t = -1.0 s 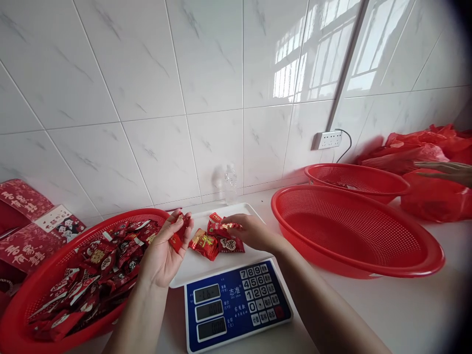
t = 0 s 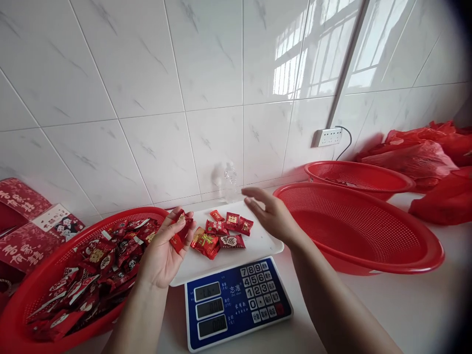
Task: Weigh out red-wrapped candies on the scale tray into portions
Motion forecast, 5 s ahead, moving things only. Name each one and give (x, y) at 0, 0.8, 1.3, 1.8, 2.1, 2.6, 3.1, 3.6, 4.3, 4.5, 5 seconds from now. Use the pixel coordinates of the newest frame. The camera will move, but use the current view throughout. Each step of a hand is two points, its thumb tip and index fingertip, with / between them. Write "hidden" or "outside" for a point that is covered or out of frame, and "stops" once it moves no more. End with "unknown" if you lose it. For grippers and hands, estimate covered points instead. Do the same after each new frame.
bunch of red-wrapped candies: (181, 231) (188, 233) (185, 228) (176, 229) (163, 229) (161, 229) (160, 229) (157, 230) (167, 232) (173, 230) (159, 228)
dark red candy with white emblem: (232, 241) (232, 241) (232, 241) (232, 241) (229, 241) (239, 216) hidden hidden hidden hidden hidden
bright red candy with gold lettering: (206, 244) (206, 244) (206, 244) (206, 244) (206, 244) (206, 244) (206, 244) (195, 245) (257, 214) (300, 212) (315, 240)
left hand: (184, 224)/(180, 209) (198, 226)/(190, 214) (199, 226)/(185, 208) (189, 226)/(177, 208) (178, 226)/(165, 207) (172, 225)/(162, 208) (172, 227)/(163, 209) (169, 227)/(160, 207) (179, 229)/(171, 210) (185, 230)/(177, 211) (171, 225)/(161, 207)
right hand: (245, 200)/(240, 192) (229, 217)/(222, 212) outside outside (229, 255)/(222, 232) (243, 219)/(243, 219) (289, 216)/(287, 207) (186, 262)/(190, 234) (258, 215)/(251, 207) (299, 209)/(296, 200) (213, 230)/(213, 213)

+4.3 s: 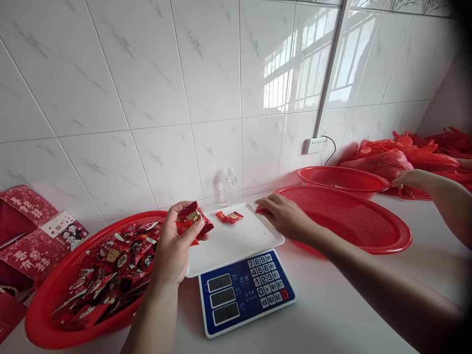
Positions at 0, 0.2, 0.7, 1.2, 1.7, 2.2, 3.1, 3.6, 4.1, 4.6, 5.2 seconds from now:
bunch of red-wrapped candies: (192, 221) (198, 220) (185, 219) (180, 216) (200, 221) (214, 229) (229, 227) (224, 224) stops
bright red candy with gold lettering: (262, 209) (298, 207) (312, 231) stops
left hand: (204, 218)/(193, 205) (208, 219)/(198, 206) (197, 215)/(184, 203) (191, 213)/(178, 201) (210, 219)/(200, 209) (227, 226)/(211, 210) (224, 231)/(212, 210) (194, 221)/(191, 207) (151, 275)/(153, 255) (122, 245)/(131, 237) (131, 295)/(163, 258)
right hand: (262, 212)/(255, 206) (296, 207)/(293, 199) (221, 228)/(219, 214) (231, 227)/(219, 229) (286, 205)/(279, 202) (217, 223)/(221, 230) (229, 221)/(223, 224) (234, 234)/(221, 223) (236, 230)/(227, 218) (237, 232)/(227, 218) (236, 234)/(226, 222)

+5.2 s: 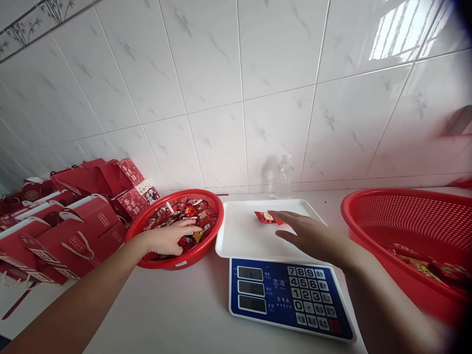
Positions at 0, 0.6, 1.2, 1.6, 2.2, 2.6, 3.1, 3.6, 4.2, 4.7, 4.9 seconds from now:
yellow-wrapped candy: (198, 235) (190, 219) (188, 216) (218, 212) (247, 218) (261, 217) (267, 214) (262, 216) (255, 218) stops
dark red candy with round emblem: hidden hidden hidden (227, 210) (262, 226) (281, 231) (287, 236) stops
left hand: (176, 249)/(202, 229) (185, 225)/(192, 219) (187, 225)/(191, 220) (223, 222)/(222, 214) (251, 219)/(249, 214) (261, 201)/(259, 207) (261, 221)/(275, 208) (269, 219)/(276, 214) (218, 198)/(219, 199) (183, 244)/(187, 232) (184, 242)/(188, 237)
right hand: (277, 230)/(267, 214) (279, 230)/(269, 212) (278, 231)/(268, 214) (280, 230)/(269, 212) (267, 241)/(254, 229) (280, 227)/(278, 234) (285, 227)/(274, 220) (290, 235)/(276, 230) (289, 224)/(280, 209) (286, 226)/(277, 214) (286, 227)/(276, 215)

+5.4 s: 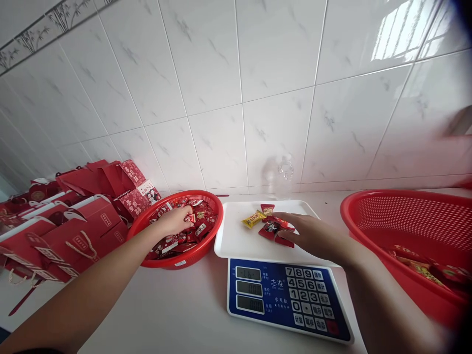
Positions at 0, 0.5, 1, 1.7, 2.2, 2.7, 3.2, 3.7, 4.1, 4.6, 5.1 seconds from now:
red candy with gold emblem: hidden hidden (185, 219) (185, 226) (187, 204) (256, 184) (266, 206) (265, 218) (264, 218) (257, 219) (257, 219)
left hand: (191, 223)/(192, 218) (203, 219)/(206, 214) (184, 226)/(194, 214) (186, 229)/(191, 226) (190, 205)/(192, 199) (257, 188)/(262, 183) (266, 209)/(266, 199) (264, 220)/(264, 211) (274, 216)/(269, 205) (238, 180)/(246, 176) (247, 279)/(259, 260)
right hand: (281, 229)/(270, 216) (283, 228)/(272, 214) (282, 229)/(271, 215) (289, 225)/(279, 209) (288, 226)/(278, 210) (280, 221)/(271, 206) (302, 205)/(293, 197) (285, 222)/(277, 212) (284, 221)/(273, 210) (322, 183)/(315, 181) (320, 230)/(328, 246)

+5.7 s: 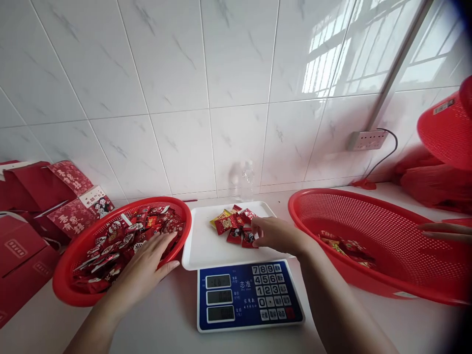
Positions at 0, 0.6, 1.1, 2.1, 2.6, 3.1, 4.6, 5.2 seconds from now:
red and white candy: (248, 215) (248, 215) (248, 215) (248, 215) (248, 215) (248, 215) (289, 193) (300, 224)
white patterned packet bunched with red candy: hidden hidden hidden (119, 220) (150, 204) (165, 208) (173, 213) (178, 213)
left hand: (173, 259)/(174, 233) (158, 264)/(173, 239) (152, 261)/(157, 243) (134, 215)/(132, 207) (150, 207)/(147, 203) (161, 209)/(160, 207) (168, 208)/(165, 208) (172, 207)/(172, 208)
right hand: (257, 242)/(255, 236) (256, 225)/(255, 222) (257, 226)/(255, 221) (235, 243)/(235, 229) (241, 237)/(236, 231) (278, 207)/(270, 209) (293, 200)/(286, 198) (231, 244)/(225, 229)

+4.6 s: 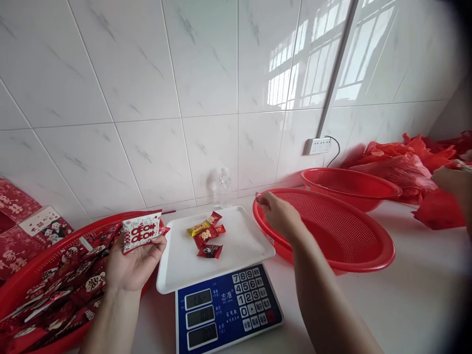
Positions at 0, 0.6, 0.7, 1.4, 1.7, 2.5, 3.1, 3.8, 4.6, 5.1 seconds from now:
yellow-wrapped candy: (199, 228) (199, 228) (199, 228) (199, 228) (199, 228) (199, 228) (201, 233) (278, 236) stops
dark red candy with round emblem: (209, 251) (204, 252) (208, 250) (210, 248) (213, 227) hidden hidden hidden hidden hidden
red candy with gold emblem: (206, 236) (206, 236) (206, 236) (203, 241) (215, 224) hidden hidden hidden hidden hidden
red and white candy: (260, 198) (270, 226) stops
white patterned packet bunched with red candy: (143, 231) (149, 230) (150, 231) (151, 232) (152, 232) (142, 231) (147, 231) (188, 253) (202, 239) (204, 240)
left hand: (137, 226)/(133, 227) (142, 225)/(141, 227) (141, 226)/(140, 228) (142, 226)/(142, 228) (143, 226)/(143, 227) (132, 226)/(128, 230) (137, 227)/(134, 229) (176, 233)/(179, 235) (189, 237)/(182, 225) (198, 239)/(198, 233)
right hand: (264, 204)/(258, 202) (209, 256)/(204, 240) (214, 254)/(209, 237) (209, 253)/(203, 239) (221, 232)/(216, 229) (208, 235)/(205, 220) (209, 234)/(207, 231) (197, 261)/(183, 244) (210, 231)/(206, 230) (203, 239)/(208, 252)

